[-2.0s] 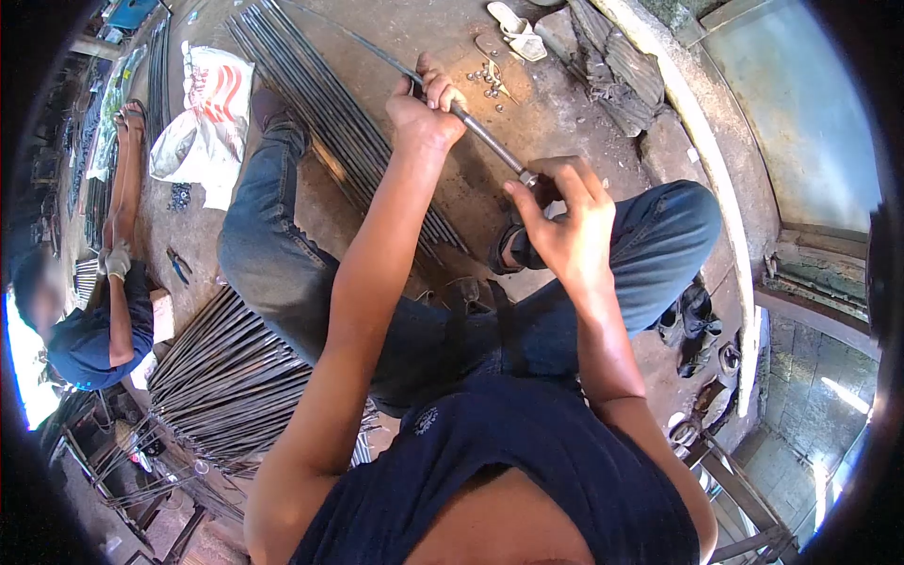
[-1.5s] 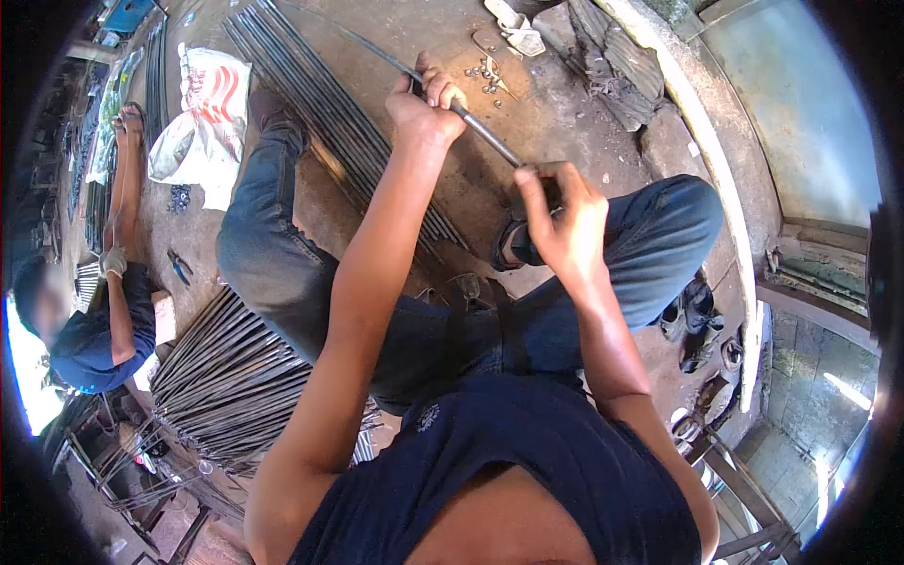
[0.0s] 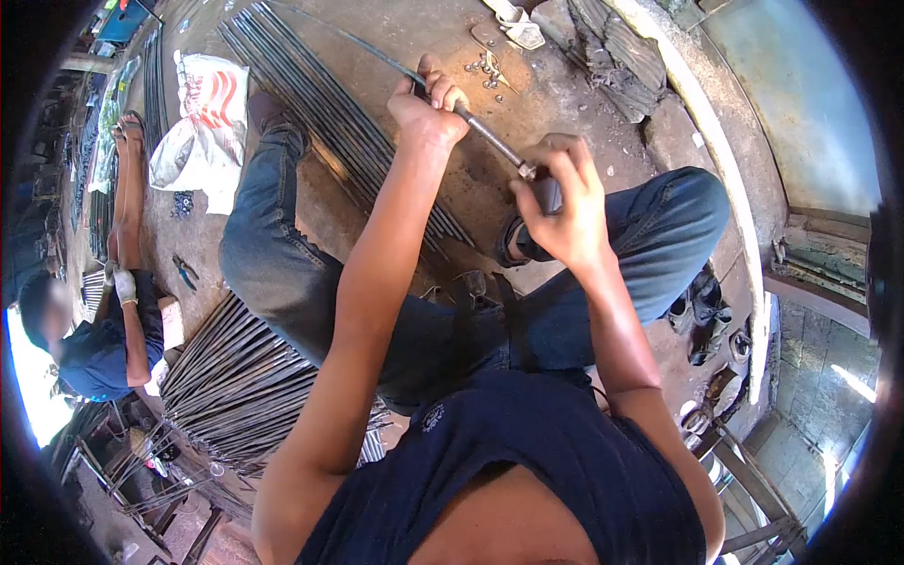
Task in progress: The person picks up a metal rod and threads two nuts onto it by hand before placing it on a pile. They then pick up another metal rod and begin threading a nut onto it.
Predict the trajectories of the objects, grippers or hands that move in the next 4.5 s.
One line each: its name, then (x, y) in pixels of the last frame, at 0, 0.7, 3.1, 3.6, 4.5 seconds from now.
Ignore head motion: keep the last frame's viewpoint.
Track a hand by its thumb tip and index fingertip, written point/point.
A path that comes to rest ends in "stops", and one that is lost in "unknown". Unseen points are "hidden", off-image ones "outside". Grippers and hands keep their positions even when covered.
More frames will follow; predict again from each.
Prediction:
left hand: (407, 76)/(426, 60) (411, 76)/(426, 60) (428, 92)/(447, 87) (427, 85)/(443, 82) (421, 88)/(442, 85)
right hand: (527, 161)/(535, 155) (527, 180)/(549, 145) (522, 172)/(530, 197) (513, 183)/(540, 185) (509, 179)/(532, 175)

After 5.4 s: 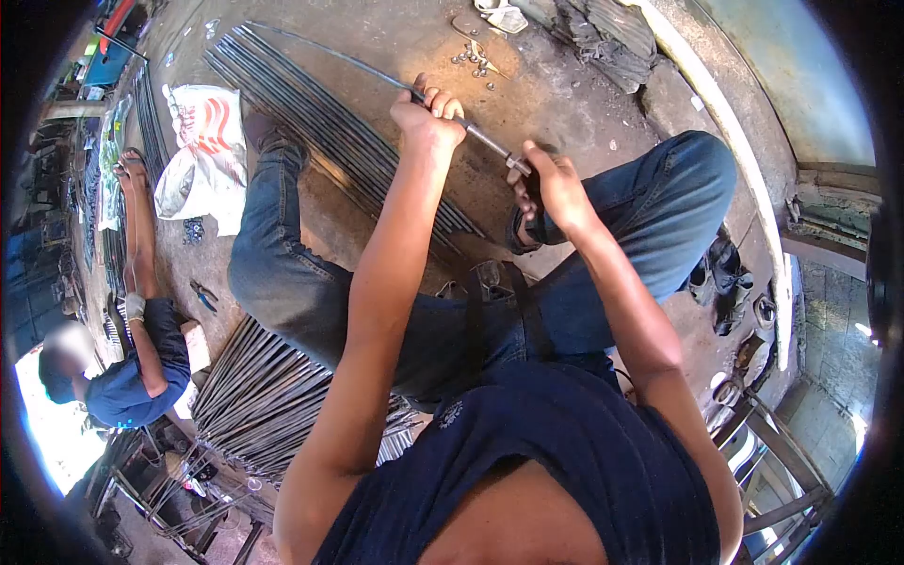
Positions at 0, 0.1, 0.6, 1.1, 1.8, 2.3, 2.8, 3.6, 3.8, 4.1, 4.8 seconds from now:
right hand: (511, 165)/(514, 178) (512, 162)/(529, 160) (506, 155)/(515, 178) (501, 160)/(523, 154) (502, 161)/(523, 162) (496, 182)/(510, 185) (500, 168)/(522, 158) (503, 182)/(515, 144) (511, 189)/(516, 143) (508, 202)/(509, 161) (497, 164)/(502, 154)

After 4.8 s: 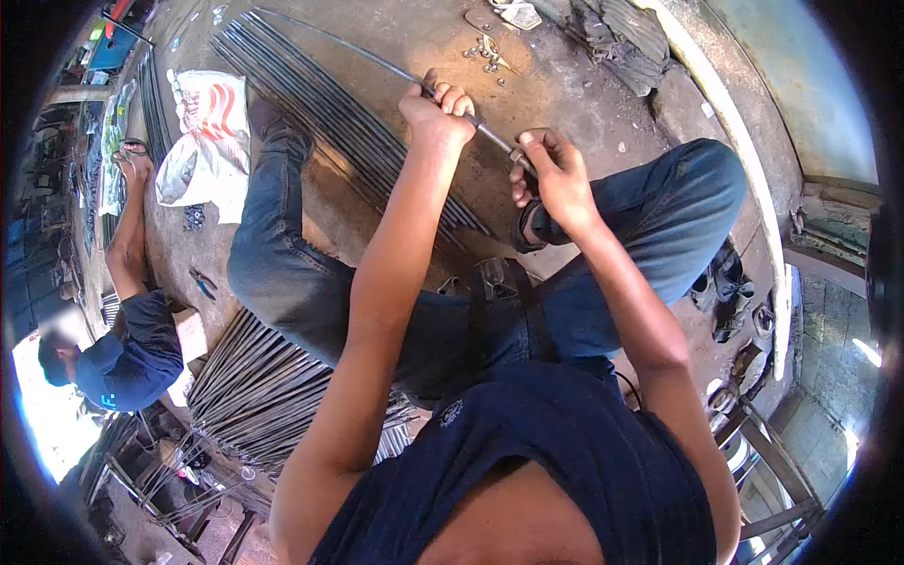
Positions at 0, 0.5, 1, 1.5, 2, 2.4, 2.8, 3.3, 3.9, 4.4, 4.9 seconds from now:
long metal rod with threaded end: (411, 78) (412, 79) (412, 79) (415, 82) (407, 76) (407, 68) (423, 71) (439, 85) (442, 88) (446, 64) (452, 69)
metal hex nut: (516, 154) (513, 153) (516, 157) (515, 157) (495, 149) (483, 134) (551, 156) (548, 165) (540, 158) (545, 119) (564, 130)
metal hex nut: hidden hidden hidden hidden hidden hidden hidden hidden (503, 95) (593, 113) (591, 160)
left hand: (413, 82)/(432, 73) (416, 81)/(433, 74) (418, 85)/(439, 79) (417, 85)/(437, 85) (411, 74)/(423, 73) (412, 69)/(430, 73) (432, 75)/(447, 81) (445, 90)/(466, 91) (428, 83)/(451, 79) (417, 49)/(433, 53) (422, 55)/(441, 58)
right hand: (510, 163)/(515, 152) (518, 160)/(525, 139) (510, 165)/(531, 163) (508, 159)/(520, 186) (552, 135)/(537, 157) (574, 142)/(563, 143) (552, 163)/(568, 159) (555, 103)/(554, 116) (500, 98)/(498, 88) (592, 130)/(594, 106) (591, 173)/(597, 151)

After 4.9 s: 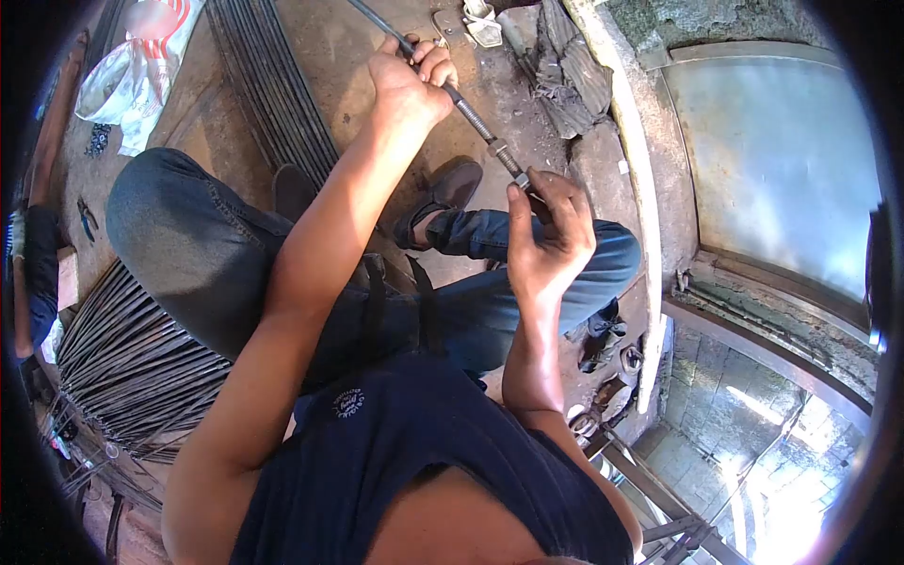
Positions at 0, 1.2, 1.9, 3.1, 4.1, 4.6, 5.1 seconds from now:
metal hex nut: (497, 147) (496, 149) (495, 151) (494, 154) (492, 159) (490, 163) (488, 166)
metal hex nut: (523, 181) (518, 182) (514, 179) (511, 178) (507, 178) (506, 185) (501, 187)
left hand: (393, 33)/(412, 42) (394, 38)/(413, 49) (398, 42)/(417, 51) (397, 47)/(417, 55) (403, 52)/(420, 61) stops
right hand: (519, 192)/(533, 174) (527, 181)/(526, 183) (509, 185)/(522, 181) (505, 183)/(518, 180) (500, 182)/(509, 186) (514, 169)/(508, 209) (486, 185)/(505, 192)

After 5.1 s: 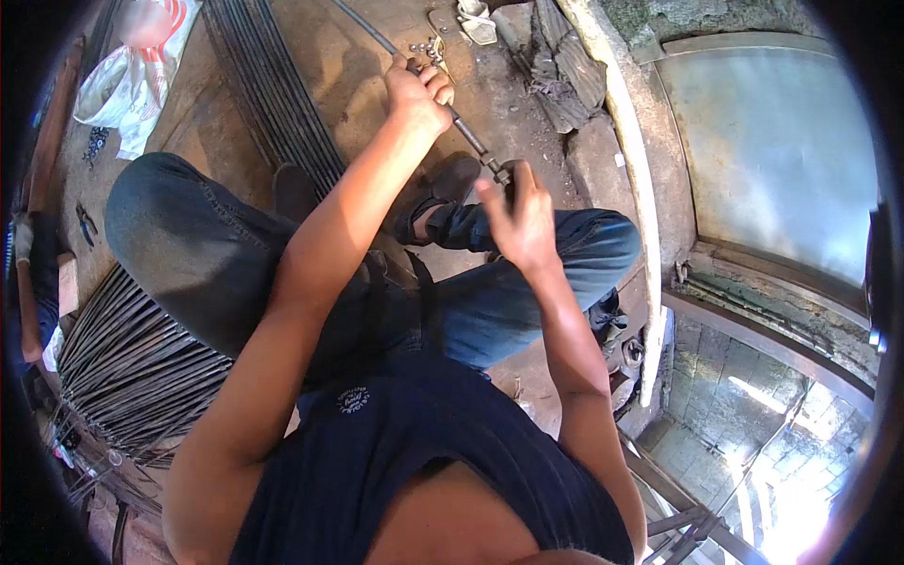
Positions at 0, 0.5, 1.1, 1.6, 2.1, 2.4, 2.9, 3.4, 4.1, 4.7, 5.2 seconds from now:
metal hex nut: (501, 177) (505, 173) (499, 175) (498, 173) (494, 171) (494, 171) (494, 169) (491, 167) (491, 167) (494, 168) (506, 157)
left hand: (400, 55)/(419, 63) (401, 53)/(420, 64) (399, 59)/(419, 69) (400, 57)/(419, 66) (398, 57)/(417, 69) (400, 58)/(418, 68) (399, 58)/(417, 68) (395, 55)/(417, 66) (400, 60)/(419, 68) (402, 61)/(419, 70) (379, 39)/(411, 54)
right hand: (488, 174)/(506, 182) (470, 190)/(484, 194) (492, 175)/(509, 176) (492, 177)/(508, 168) (494, 185)/(526, 160) (500, 171)/(530, 153) (498, 175)/(530, 149) (493, 171)/(530, 145) (482, 175)/(500, 164) (475, 173)/(490, 170) (488, 151)/(494, 154)

